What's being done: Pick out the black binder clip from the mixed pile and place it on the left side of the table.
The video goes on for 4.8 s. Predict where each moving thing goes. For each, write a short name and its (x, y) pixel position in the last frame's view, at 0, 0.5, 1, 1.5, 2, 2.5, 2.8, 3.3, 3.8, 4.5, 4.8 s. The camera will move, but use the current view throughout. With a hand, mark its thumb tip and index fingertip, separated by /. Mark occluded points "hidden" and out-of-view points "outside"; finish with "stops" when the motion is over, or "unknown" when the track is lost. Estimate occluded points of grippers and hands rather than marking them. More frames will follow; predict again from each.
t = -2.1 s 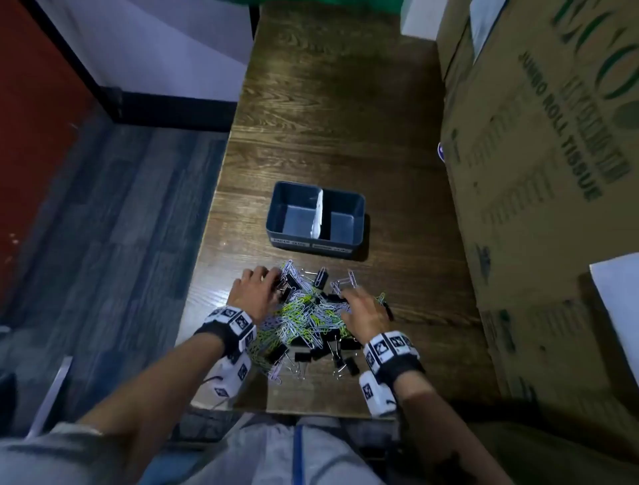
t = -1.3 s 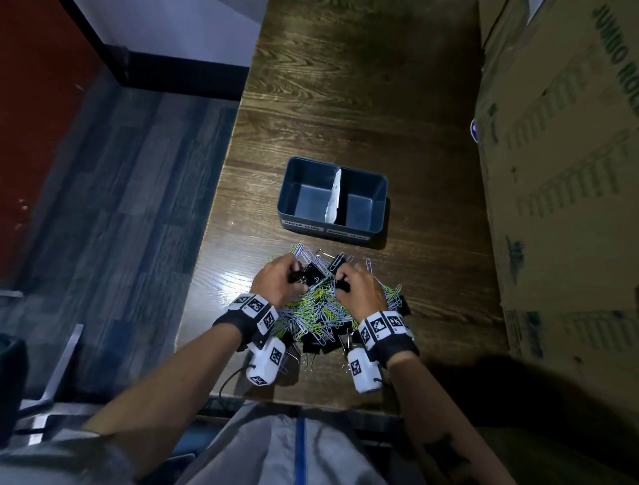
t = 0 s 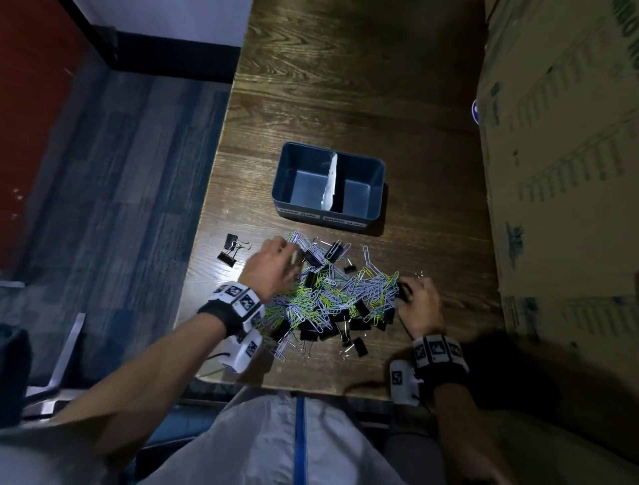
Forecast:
black binder clip: hidden (312, 264) (296, 253) (220, 274) (224, 279) stops
black binder clip: hidden hidden hidden (316, 276) (316, 276) (317, 275) (286, 253) (265, 253) (247, 253) stops
black binder clip: (402, 292) (391, 286) (387, 288) (389, 283) (405, 278) (427, 291) stops
black binder clip: hidden hidden hidden hidden (387, 313) (387, 313) (387, 313) (389, 311) (412, 301) (428, 274) (428, 274)
left hand: (298, 271)/(297, 248) (320, 274)/(315, 261) (300, 262)/(303, 252) (217, 285)/(222, 270) (316, 283)/(318, 265) (325, 287)/(319, 269) (298, 264)/(294, 248) (255, 251)/(250, 238) (326, 272)/(335, 243) (329, 269)/(336, 246) (320, 259)/(322, 248)
right hand: (398, 304)/(399, 283) (379, 297)/(389, 280) (375, 297)/(383, 279) (379, 292)/(382, 277) (394, 282)/(402, 276) (429, 295)/(438, 284) (387, 332)/(377, 302) (378, 319)/(383, 305) (398, 308)/(402, 297) (365, 318)/(357, 301) (359, 315)/(360, 304)

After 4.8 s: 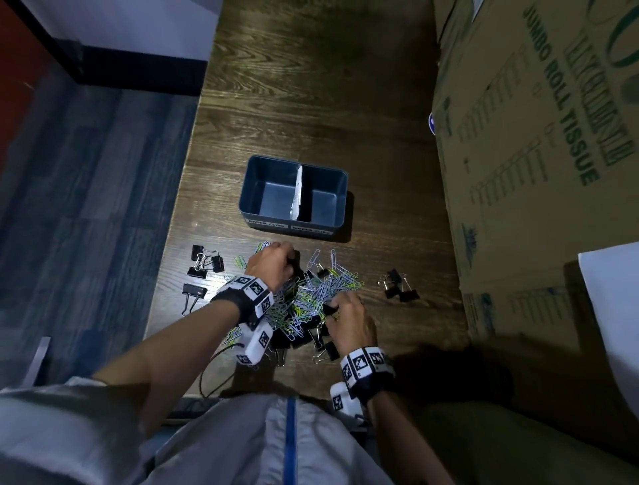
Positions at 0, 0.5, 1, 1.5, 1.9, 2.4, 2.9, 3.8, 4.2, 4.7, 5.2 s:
black binder clip: (295, 260) (295, 261) (286, 268) (210, 239) (218, 243) stops
black binder clip: hidden hidden hidden hidden hidden hidden (314, 317) (247, 271) (196, 243) stops
black binder clip: (329, 310) (329, 313) (332, 312) (329, 308) (333, 308) (337, 307) (342, 312) (348, 293) (345, 291) (339, 293) (330, 292)
left hand: (290, 267)/(291, 256) (285, 284)/(305, 259) (282, 274)/(285, 268) (213, 248)/(207, 228) (284, 354)/(296, 335) (302, 330)/(316, 307) (301, 331)/(312, 308) (258, 275)/(255, 263) (201, 244)/(199, 242) (259, 273)/(257, 260) (323, 295)/(316, 302)
right hand: (330, 320)/(330, 308) (330, 329)/(321, 308) (340, 328)/(332, 313) (330, 326)/(326, 304) (323, 319)/(325, 303) (332, 315)/(332, 309) (342, 305)/(338, 300) (340, 296)/(337, 284) (340, 290)/(335, 280) (341, 288)/(343, 278) (335, 286)/(340, 276)

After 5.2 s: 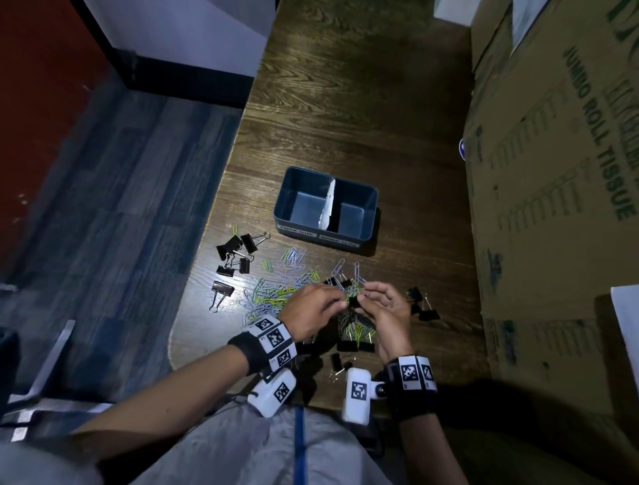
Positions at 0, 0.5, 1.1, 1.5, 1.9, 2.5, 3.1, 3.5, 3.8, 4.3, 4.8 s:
black binder clip: (312, 315) (312, 315) (312, 315) (312, 315) (312, 315) (312, 315) (312, 315) (313, 311) (314, 309) (315, 304) (238, 254)
black binder clip: (353, 302) (349, 296) (356, 301) (375, 308) (409, 318) (402, 319) (395, 319) stops
black binder clip: (366, 347) (366, 347) (366, 347) (366, 347) (366, 347) (366, 347) (366, 347) (366, 347) (356, 343) (357, 338) (369, 333)
left hand: (347, 304)/(340, 310) (336, 290)/(334, 297) (323, 270)/(321, 274) (312, 286)/(311, 286) (245, 233)/(242, 229) (245, 231)/(232, 230) (289, 279)/(297, 277) (318, 326)/(315, 305) (318, 328)/(328, 308) (315, 319)/(325, 299) (245, 263)/(243, 249)
right hand: (359, 297)/(364, 287) (355, 295)/(357, 281) (353, 306)/(352, 282) (377, 304)/(380, 292) (411, 317)/(408, 305) (376, 308)/(372, 295) (361, 360)/(350, 340) (356, 360)/(355, 340) (351, 352)/(354, 340) (348, 345)/(355, 332) (360, 344)/(363, 329)

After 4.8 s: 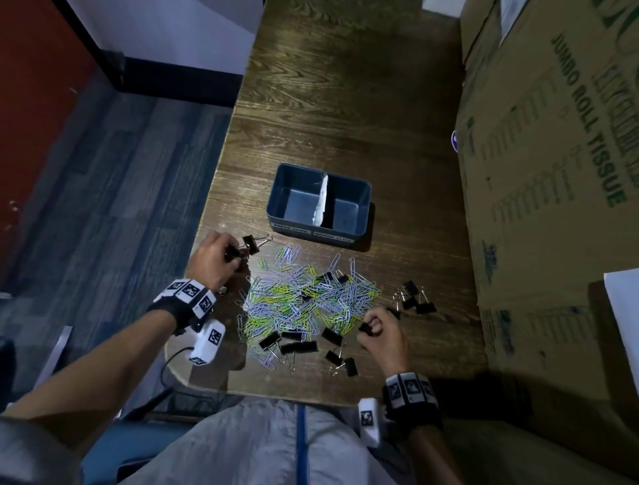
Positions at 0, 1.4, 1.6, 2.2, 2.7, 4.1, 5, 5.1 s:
black binder clip: (366, 328) hidden hidden hidden (389, 313) (389, 313) (379, 325) (377, 325)
black binder clip: (350, 367) (350, 367) (350, 367) (350, 367) (348, 364) (420, 297) stops
left hand: (239, 262)/(237, 248) (285, 345)/(289, 324) (281, 342)/(288, 326) (284, 347)/(294, 324) (306, 360)/(316, 324) (287, 309)/(306, 293) (281, 337)/(278, 311) (278, 333)/(284, 313)
right hand: (357, 339)/(361, 324) (373, 329)/(374, 316) (363, 319)/(373, 295) (356, 304)/(365, 280) (335, 376)/(343, 348) (414, 304)/(416, 290) (373, 334)/(375, 318) (370, 333)/(372, 322)

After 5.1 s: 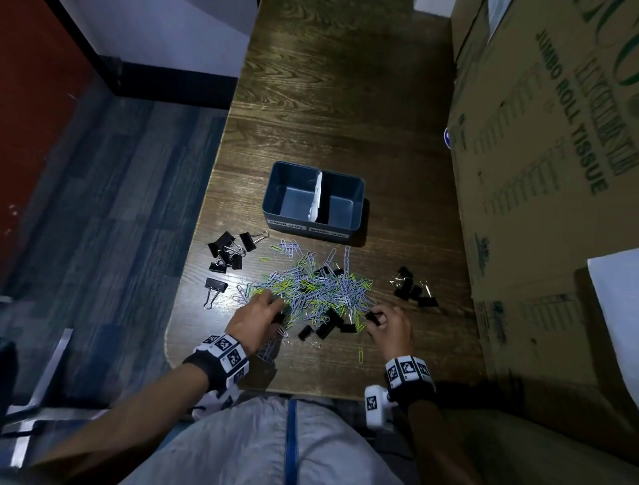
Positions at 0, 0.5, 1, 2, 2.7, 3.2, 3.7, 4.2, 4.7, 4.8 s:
black binder clip: (279, 317) (254, 277) (245, 278) (229, 278) stops
black binder clip: (264, 333) (264, 333) (264, 333) (285, 301) (205, 310) stops
black binder clip: (306, 332) (306, 332) (306, 332) (306, 332) (306, 332) (305, 341) (299, 329) (293, 317) (287, 304) (268, 283)
black binder clip: (372, 318) (403, 291) (401, 293) (400, 293) (400, 293) (400, 293) hidden hidden hidden hidden
black binder clip: (348, 328) (348, 328) (348, 328) (350, 321) (315, 352) (327, 356) (409, 303) (400, 292) stops
left hand: (275, 328)/(281, 307) (260, 284)/(257, 273) (238, 294)/(237, 275) (283, 303)/(288, 299) (213, 321)/(205, 307) (295, 346)/(304, 327) (297, 349)/(310, 329) (299, 348)/(303, 329) (296, 313)/(292, 298) (282, 290)/(270, 282)
right hand: (366, 327)/(368, 316) (402, 300)/(402, 285) (393, 309)/(401, 290) (347, 327)/(350, 325) (310, 365)/(315, 337) (324, 366)/(318, 351) (404, 312)/(399, 301) (337, 327)/(340, 313) (330, 329)/(334, 316) (330, 331)/(336, 313)

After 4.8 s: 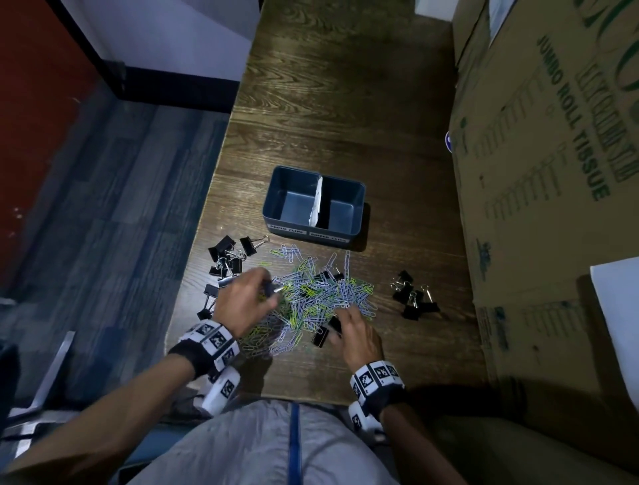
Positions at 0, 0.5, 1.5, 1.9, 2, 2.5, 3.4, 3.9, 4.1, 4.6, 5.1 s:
black binder clip: (268, 288) (258, 280) (239, 266) (239, 266) (239, 266) (239, 266) hidden hidden hidden hidden hidden
black binder clip: (335, 324) (346, 326) (404, 276) (418, 276) stops
small black binder clip: (338, 277) (338, 277) (338, 277) (339, 280) (339, 281) (339, 285) (342, 289) (394, 280) (409, 289) hidden hidden
left hand: (282, 295)/(270, 287) (251, 278)/(239, 264) (306, 332)/(318, 307) (296, 308)/(310, 288) (302, 311)/(313, 289) (305, 307)/(307, 287) (248, 262)/(248, 255) (257, 279)/(260, 264) (298, 292)/(306, 276) (314, 291)/(329, 268) (316, 293)/(320, 283)
right hand: (330, 336)/(336, 318) (338, 330)/(339, 319) (405, 289)/(405, 272) (344, 296)/(331, 275) (343, 294)/(333, 271) (335, 292)/(338, 279) (340, 290)/(339, 287) (390, 285)/(391, 278) (404, 295)/(408, 286) (318, 350)/(321, 327) (328, 347)/(329, 325)

